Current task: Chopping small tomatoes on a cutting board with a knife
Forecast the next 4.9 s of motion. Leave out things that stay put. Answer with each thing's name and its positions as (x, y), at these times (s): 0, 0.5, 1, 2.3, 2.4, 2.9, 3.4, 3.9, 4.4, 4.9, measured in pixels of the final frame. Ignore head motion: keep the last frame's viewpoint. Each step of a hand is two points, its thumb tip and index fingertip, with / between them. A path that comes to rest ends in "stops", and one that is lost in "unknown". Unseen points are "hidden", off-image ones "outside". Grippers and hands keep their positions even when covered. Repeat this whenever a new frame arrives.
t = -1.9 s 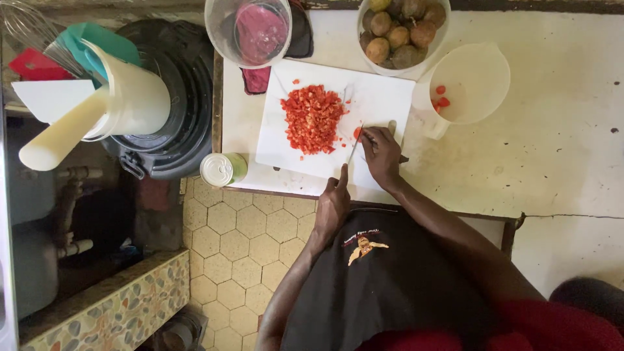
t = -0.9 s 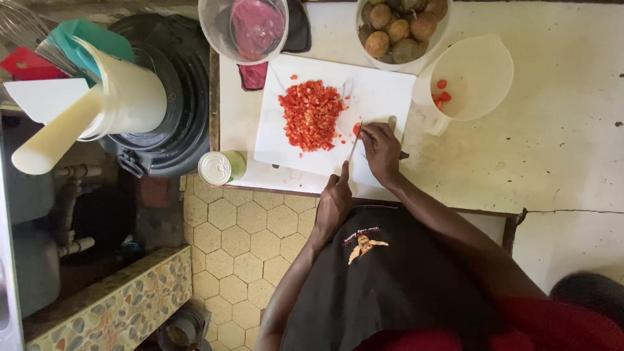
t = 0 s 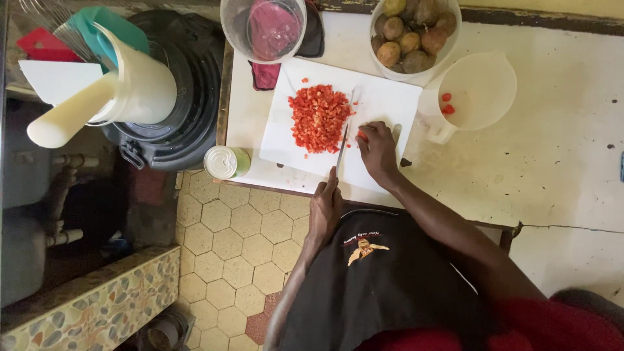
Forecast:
left hand: (335, 192)/(334, 170) (336, 190)/(336, 167) (337, 191)/(340, 168) (331, 190)/(338, 168) (329, 192)/(335, 169) (344, 183)/(347, 159) (337, 191)/(340, 166) (343, 189)/(347, 162) (340, 189)/(345, 164) (341, 193)/(345, 167)
right hand: (356, 137)/(359, 129) (394, 121)/(365, 121) (357, 140)/(358, 130) (355, 137)/(357, 129) (357, 139)/(362, 127) (360, 138)/(361, 133) stops

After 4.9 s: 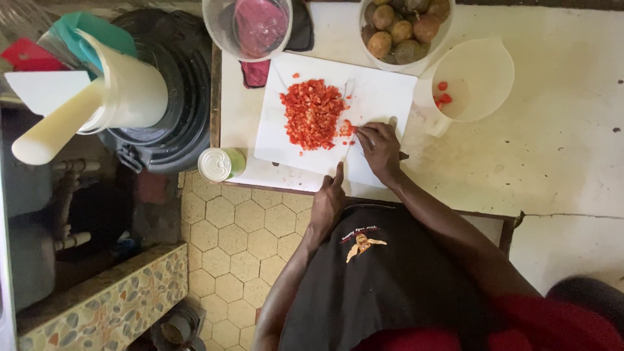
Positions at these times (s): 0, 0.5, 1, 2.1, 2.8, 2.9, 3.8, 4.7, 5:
black-handled kitchen knife: (344, 157) (346, 154) (342, 160) (325, 144) (330, 126) (329, 125) (312, 141) (308, 148) (333, 152)
left hand: (338, 189)/(341, 164) (340, 185)/(344, 160) (333, 192)/(340, 167) (326, 178)/(320, 153) (328, 150)/(324, 130) (329, 150)/(323, 131) (316, 167)/(308, 148) (305, 177)/(302, 156) (330, 181)/(324, 161)
right hand: (356, 132)/(356, 128) (359, 130)/(361, 128) (362, 127)/(362, 127) (369, 129)/(371, 118) (452, 93)/(451, 90) (452, 83)/(446, 79) (427, 94)/(431, 94) (360, 128)/(357, 117) (349, 133)/(351, 127)

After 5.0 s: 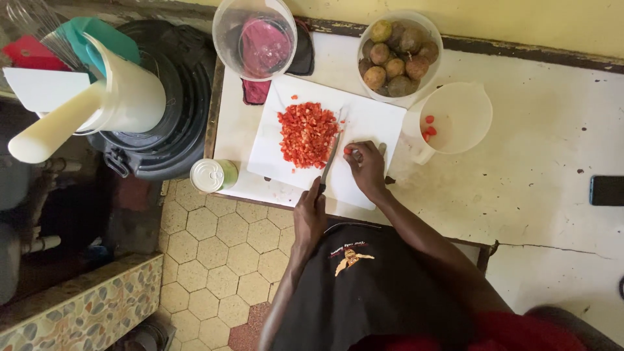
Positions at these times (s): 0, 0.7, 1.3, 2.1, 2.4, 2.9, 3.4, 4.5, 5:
black-handled kitchen knife: (327, 170) (340, 171) (341, 171) (333, 183) (325, 178) (322, 178) (325, 177) (333, 178) (336, 177)
left hand: (321, 198)/(318, 178) (333, 201)/(336, 178) (335, 202)/(338, 179) (325, 214)/(329, 192) (319, 212)/(321, 188) (319, 212)/(318, 187) (322, 210)/(322, 185) (329, 211)/(329, 186) (331, 210)/(332, 185)

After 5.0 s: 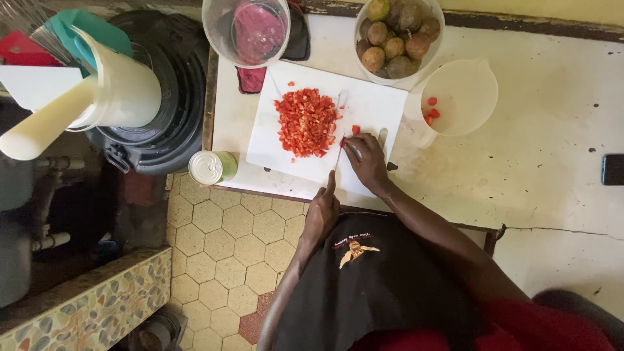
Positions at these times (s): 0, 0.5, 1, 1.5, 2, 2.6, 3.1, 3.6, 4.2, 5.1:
black-handled kitchen knife: (336, 165) (333, 167) (335, 166) (336, 168) (336, 168) (337, 166) (328, 170) (323, 168) (323, 167) (329, 161)
left hand: (333, 198)/(333, 172) (328, 202)/(328, 175) (331, 201)/(332, 174) (330, 203)/(331, 176) (331, 202)/(331, 176) (331, 200)/(333, 173) (322, 205)/(324, 178) (322, 203)/(321, 177) (320, 202)/(319, 176) (325, 194)/(325, 169)

